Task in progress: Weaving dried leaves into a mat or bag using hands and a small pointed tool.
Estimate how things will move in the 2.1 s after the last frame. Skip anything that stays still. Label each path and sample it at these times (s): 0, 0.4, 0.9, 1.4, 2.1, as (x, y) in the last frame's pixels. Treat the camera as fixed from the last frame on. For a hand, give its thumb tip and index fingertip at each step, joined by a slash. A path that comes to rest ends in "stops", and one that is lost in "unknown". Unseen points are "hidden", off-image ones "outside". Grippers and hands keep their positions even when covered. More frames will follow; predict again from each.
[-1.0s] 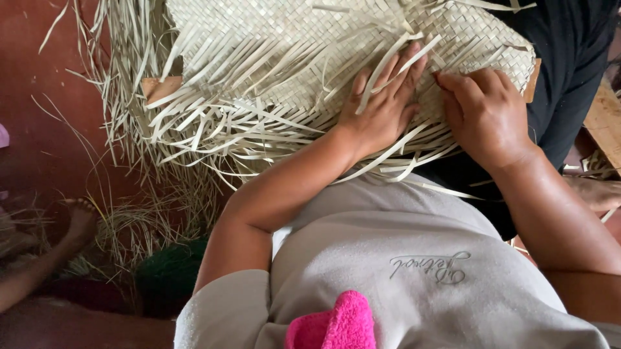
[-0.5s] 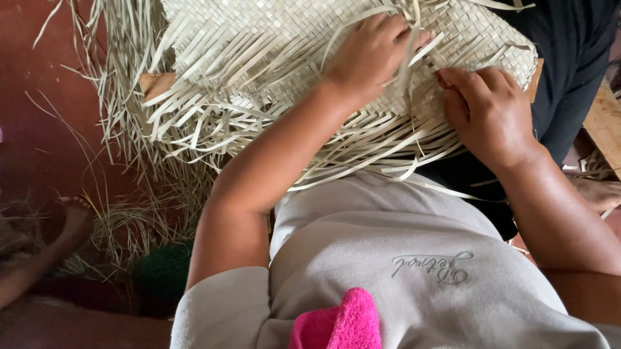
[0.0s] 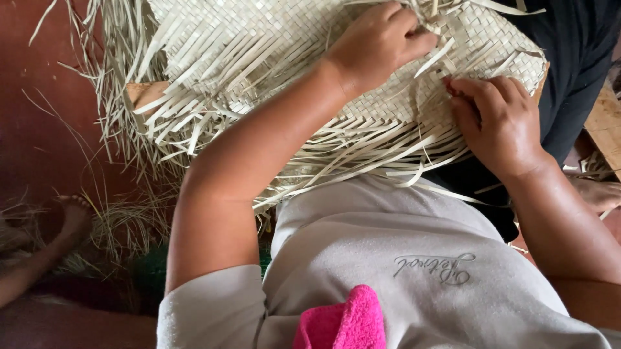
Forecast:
small pointed metal tool: (445, 80) (457, 88) (455, 94) (454, 103) (448, 101)
dried leaf strip: (374, 3) hidden hidden hidden (373, 18)
left hand: (420, 32)/(424, 33) (425, 42)/(429, 38) (398, 32)/(404, 36) unknown
right hand: (458, 97)/(458, 82) (471, 106)/(467, 88) (475, 121)/(466, 97) (474, 130)/(470, 112) (467, 129)/(464, 111)

